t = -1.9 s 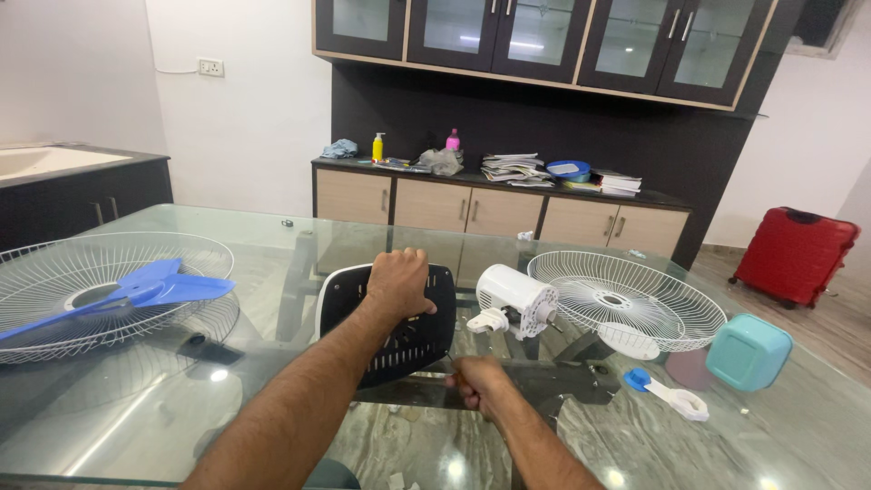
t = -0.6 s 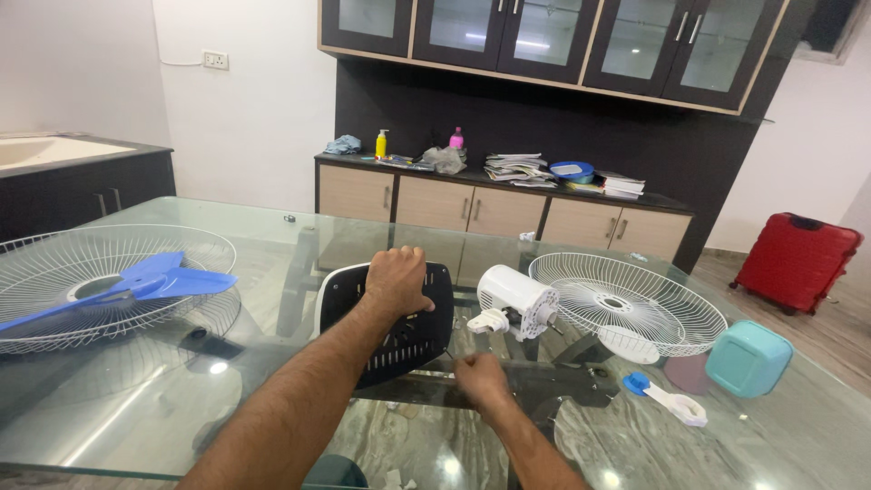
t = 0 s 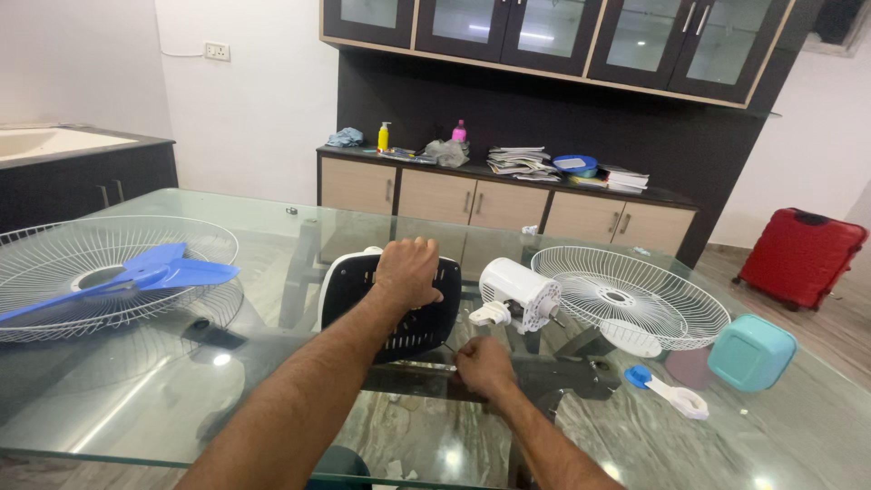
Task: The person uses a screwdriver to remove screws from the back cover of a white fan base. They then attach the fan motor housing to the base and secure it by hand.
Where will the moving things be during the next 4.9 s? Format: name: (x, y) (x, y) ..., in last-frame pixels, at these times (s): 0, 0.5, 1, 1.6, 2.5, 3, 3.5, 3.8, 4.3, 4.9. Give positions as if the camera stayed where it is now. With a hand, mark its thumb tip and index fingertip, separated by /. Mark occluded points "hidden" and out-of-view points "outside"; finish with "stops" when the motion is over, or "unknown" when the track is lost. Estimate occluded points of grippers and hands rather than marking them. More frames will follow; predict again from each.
white fan base with black underside: (393, 308) (386, 314) (387, 332) (389, 333) (386, 331) (378, 333) (430, 289) (442, 329) (442, 335) (447, 354)
yellow screwdriver: (456, 353) (465, 364) (457, 365) (458, 361) (459, 368) (472, 360) (500, 348) (502, 352) (498, 358) (506, 351)
left hand: (439, 301)/(423, 259) (444, 285)/(412, 264) (441, 304)/(420, 274) (444, 302)/(419, 273) (443, 304)/(420, 277) (396, 290)/(375, 257) (413, 321)/(420, 291) (399, 380)/(431, 339) (412, 364)/(401, 320) (447, 373)/(412, 346)
right hand: (459, 356)/(458, 356) (462, 368)/(472, 371) (463, 370)/(466, 371) (466, 360)/(469, 361) (459, 365)/(458, 379) (467, 363)/(470, 370) (495, 350)/(495, 353) (499, 353)/(502, 352) (486, 358)/(490, 352) (497, 354)/(507, 342)

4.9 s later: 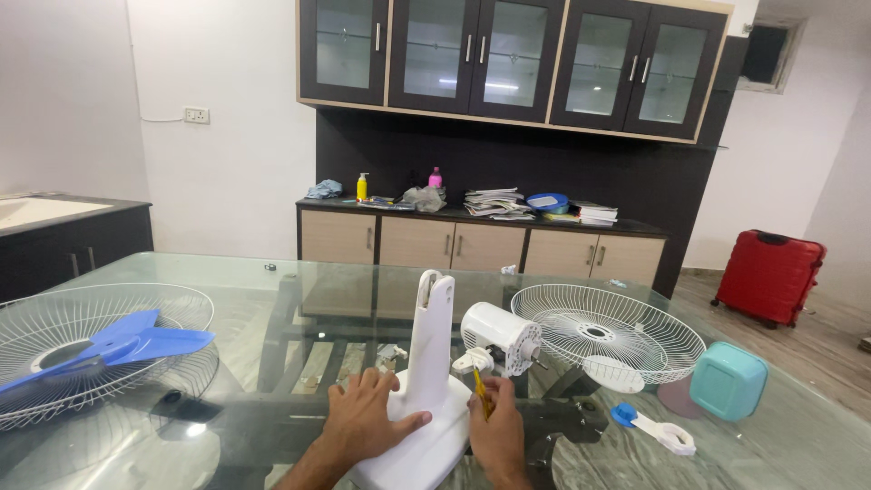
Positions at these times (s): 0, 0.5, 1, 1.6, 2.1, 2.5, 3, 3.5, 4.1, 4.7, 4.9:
white fan base with black underside: (425, 400) (426, 402) (424, 404) (407, 356) (525, 341) (538, 343) (555, 339) (564, 352) (579, 361) stops
yellow screwdriver: (482, 392) (550, 399) (538, 393) stops
white fan motor housing: (501, 336) (501, 336) (501, 336) (501, 336) (501, 336) (501, 336) (501, 336) (481, 329) (482, 324) (490, 318) (495, 317)
left hand: (426, 420)/(389, 394) (415, 407)/(394, 388) (435, 401)/(395, 369) (414, 327)/(383, 316) (509, 317)/(487, 316) (456, 383)/(444, 379) (443, 385)/(439, 377) (485, 368)/(455, 309) (458, 358)/(448, 327) (475, 378)/(492, 326) (498, 372)/(498, 323)
right hand: (476, 395)/(486, 381) (549, 406)/(556, 403) (470, 410)/(478, 414) (472, 423)/(485, 373) (492, 407)/(510, 381) (553, 401)/(556, 386) (568, 400)/(579, 386) (575, 412)/(595, 395) (585, 420)/(604, 409) stops

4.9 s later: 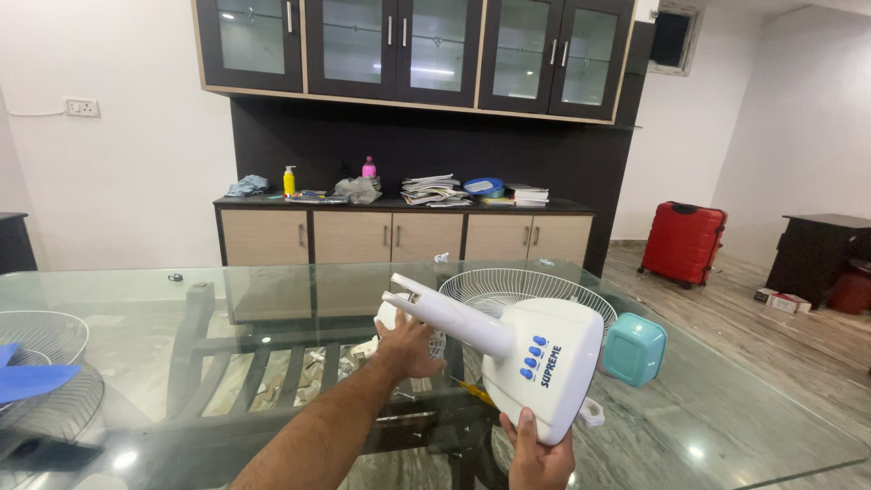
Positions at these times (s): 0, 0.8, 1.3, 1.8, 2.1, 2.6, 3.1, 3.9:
white fan base with black underside: (523, 351) (526, 355) (529, 350) (499, 343) (491, 344) (503, 350) stops
white fan motor housing: (410, 331) (369, 332) (287, 355) (228, 406) (222, 409) (213, 423) (193, 435) (240, 402)
left hand: (443, 369)/(440, 319) (361, 354)/(378, 315) (262, 388)/(299, 336) (187, 426)/(237, 368) (236, 448)/(244, 354) (256, 448)/(272, 364) (247, 418)/(219, 358) (264, 410)/(229, 373)
right hand: (529, 411)/(546, 395) (534, 414)/(550, 397) (544, 406)/(559, 387) (519, 401)/(542, 380) (516, 399)/(538, 375) (524, 401)/(547, 375) stops

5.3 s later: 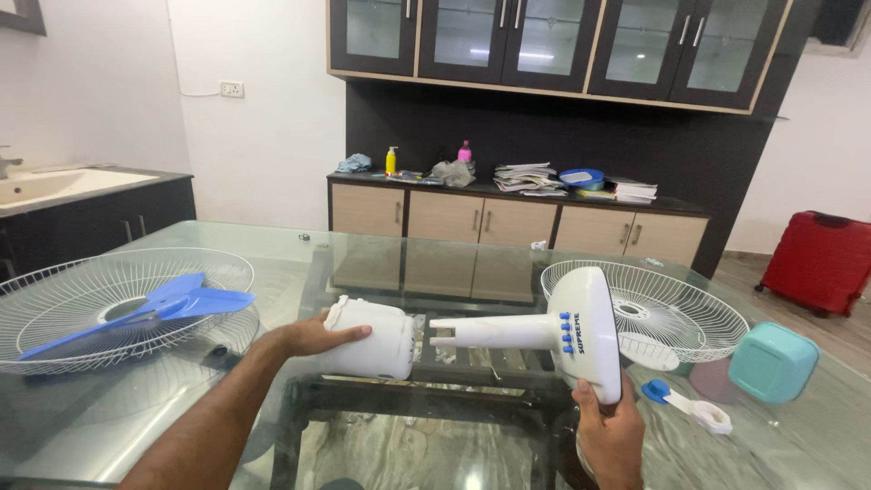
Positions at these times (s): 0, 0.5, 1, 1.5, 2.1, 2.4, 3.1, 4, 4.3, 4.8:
white fan base with black underside: (561, 332) (559, 337) (574, 336) (576, 336) (577, 335) (582, 336) (578, 336) (567, 336) stops
white fan motor housing: (370, 339) (379, 352) (391, 339) (399, 342) (406, 329) (409, 332) (404, 325) stops
left hand: (366, 333)/(342, 311) (368, 391)/(340, 320) (366, 368)/(338, 306) (375, 386)/(361, 310) (387, 384)/(370, 297) (396, 384)/(367, 304) (401, 356)/(406, 329) (399, 355)/(408, 321) stops
right hand: (582, 383)/(602, 363) (582, 389)/(602, 371) (597, 385)/(616, 369) (601, 384)/(621, 372) (601, 384)/(621, 368) (604, 384)/(621, 371) (601, 386)/(622, 372) (600, 387)/(615, 373) stops

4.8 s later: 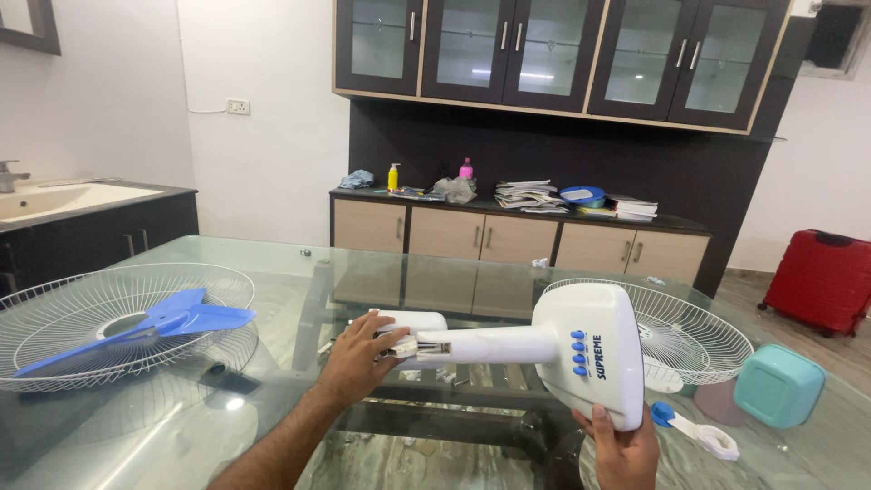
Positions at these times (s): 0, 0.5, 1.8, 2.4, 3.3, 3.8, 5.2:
white fan motor housing: (406, 339) (407, 338) (400, 336) (368, 348) (384, 337) (372, 336) (368, 342)
left hand: (400, 361)/(408, 331) (404, 362)/(409, 331) (419, 349)/(409, 316) (385, 335)/(369, 312) (419, 392)/(421, 368) (418, 362)/(414, 348) (410, 364)/(409, 343)

